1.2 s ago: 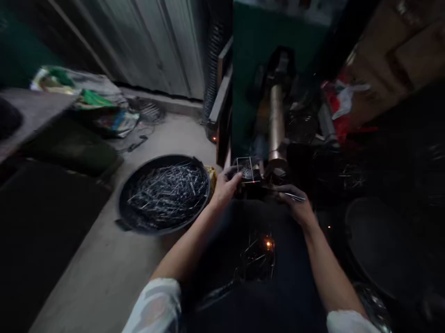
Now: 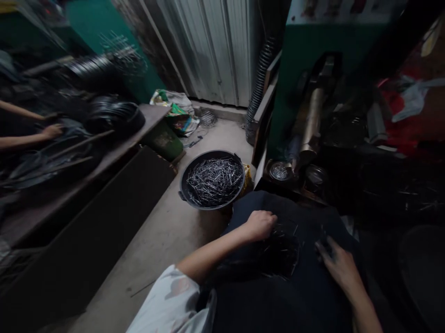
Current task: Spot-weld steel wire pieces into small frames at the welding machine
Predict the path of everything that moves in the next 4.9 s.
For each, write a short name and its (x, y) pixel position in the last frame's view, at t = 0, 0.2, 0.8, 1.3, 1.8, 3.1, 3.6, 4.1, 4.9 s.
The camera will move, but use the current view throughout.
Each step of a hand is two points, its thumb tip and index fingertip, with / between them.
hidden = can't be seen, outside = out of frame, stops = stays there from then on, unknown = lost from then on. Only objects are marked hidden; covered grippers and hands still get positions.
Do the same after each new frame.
bunch of short straight steel wires: (325, 246) (326, 242) (319, 243) (330, 270) (330, 274) hidden hidden hidden (301, 222)
small bent wire frame: hidden (272, 214) (262, 213) (262, 230) (265, 231) (258, 241) (259, 242) (256, 226) (283, 196)
left hand: (270, 225)/(271, 225) (265, 217)/(263, 218) (256, 220)/(257, 219) (257, 237)/(259, 232) (258, 240)/(259, 236) (254, 252)/(254, 246) (254, 253)/(254, 246) (260, 237)/(257, 232) (281, 206)/(279, 202)
right hand: (318, 243)/(319, 243) (318, 239)/(319, 236) (312, 245)/(316, 241) (322, 271)/(324, 267) (322, 273)/(323, 266) unknown

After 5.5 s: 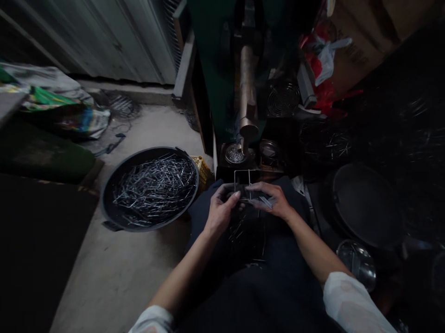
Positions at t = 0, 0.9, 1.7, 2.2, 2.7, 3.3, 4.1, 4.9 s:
bunch of short straight steel wires: (266, 201) (260, 191) (260, 184) (262, 158) (264, 157) (285, 193) (294, 190) (290, 190)
small bent wire frame: (242, 180) (238, 170) (236, 164) (233, 146) (234, 143) hidden hidden hidden
small bent wire frame: hidden hidden hidden hidden hidden hidden (255, 220) (232, 225)
left hand: (242, 192)/(237, 187) (237, 183)/(234, 177) (234, 176)/(233, 171) (235, 149)/(232, 148) (235, 147)/(231, 148) (166, 182)/(171, 186) (247, 227)/(245, 228) (222, 236)/(225, 237)
right hand: (251, 203)/(247, 190) (247, 193)/(244, 180) (245, 187)/(242, 175) (247, 156)/(248, 158) (250, 156)/(249, 156) (274, 195)/(273, 198) (283, 192)/(287, 192) (280, 191)/(283, 191)

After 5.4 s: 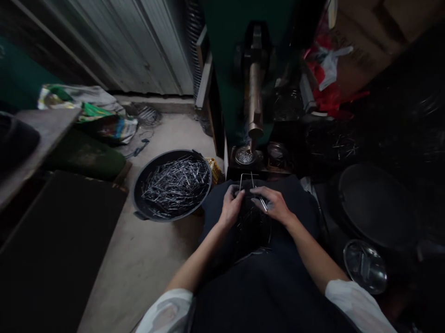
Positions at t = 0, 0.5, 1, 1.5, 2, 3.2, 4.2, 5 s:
bunch of short straight steel wires: (264, 204) (268, 191) (269, 190) (268, 186) (265, 182) (269, 156) (286, 174) (270, 193)
small bent wire frame: (247, 183) (248, 173) (249, 170) (249, 167) (246, 165) (244, 142) hidden hidden
left hand: (245, 190)/(243, 191) (247, 183)/(244, 183) (248, 180)/(245, 181) (247, 177)/(244, 177) (245, 173)/(242, 174) (244, 146)/(241, 150) (239, 215)/(233, 215) (249, 185)/(246, 189)
right hand: (254, 202)/(249, 194) (253, 191)/(251, 182) (255, 190)/(254, 181) (255, 186)/(253, 178) (252, 182)/(250, 175) (256, 153)/(256, 155) (279, 178)/(280, 176) (258, 196)/(255, 184)

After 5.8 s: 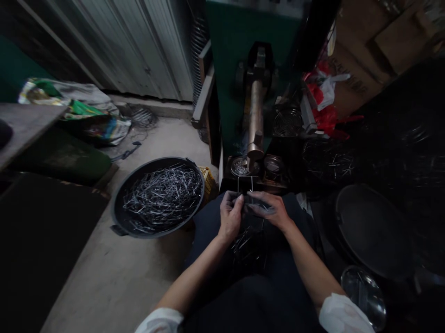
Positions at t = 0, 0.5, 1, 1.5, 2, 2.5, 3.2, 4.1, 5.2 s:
bunch of short straight steel wires: (264, 208) (262, 203) (262, 192) (268, 174) (286, 190) (292, 204) (270, 212) (264, 203) (268, 182)
small bent wire frame: (245, 187) (243, 183) (243, 183) (241, 159) hidden hidden hidden hidden hidden
small bent wire frame: hidden hidden hidden hidden hidden hidden (251, 202) (243, 185) (244, 171)
left hand: (243, 196)/(240, 200) (243, 191)/(239, 196) (243, 184)/(239, 188) (242, 163)/(237, 167) (198, 173)/(194, 178) (254, 230)/(253, 231) (244, 202)/(243, 204) (241, 190)/(240, 193) unknown
right hand: (251, 208)/(248, 194) (250, 204)/(246, 190) (250, 194)/(251, 181) (255, 171)/(254, 173) (277, 191)/(277, 187) (284, 201)/(289, 198) (256, 217)/(256, 202) (247, 206)/(245, 187) (251, 184)/(257, 182)

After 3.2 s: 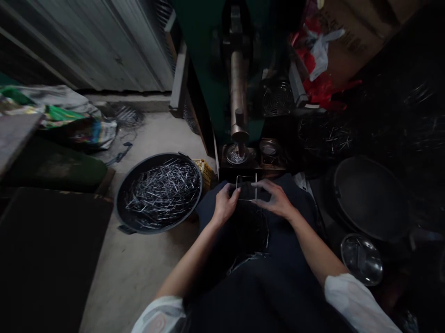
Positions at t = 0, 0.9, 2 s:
bunch of short straight steel wires: (266, 195) (258, 187) (261, 165)
small bent wire frame: (246, 188) (235, 172) (234, 157)
left hand: (239, 188)/(239, 190) (234, 177)/(234, 179) unknown
right hand: (253, 201)/(251, 186) (242, 191)/(237, 173) (244, 169)/(250, 167)

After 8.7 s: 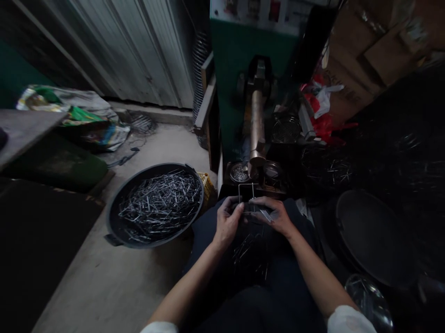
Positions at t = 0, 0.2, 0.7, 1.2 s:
bunch of short straight steel wires: (266, 215) (266, 212) (266, 207) (269, 188)
small bent wire frame: (246, 193) (245, 191) (245, 189) (243, 173)
left hand: (244, 204)/(243, 201) (243, 201)/(242, 199) (243, 196)/(242, 194) (243, 177)/(240, 177)
right hand: (253, 216)/(251, 203) (252, 213)/(250, 200) (251, 208)/(250, 196) (255, 188)/(257, 189)

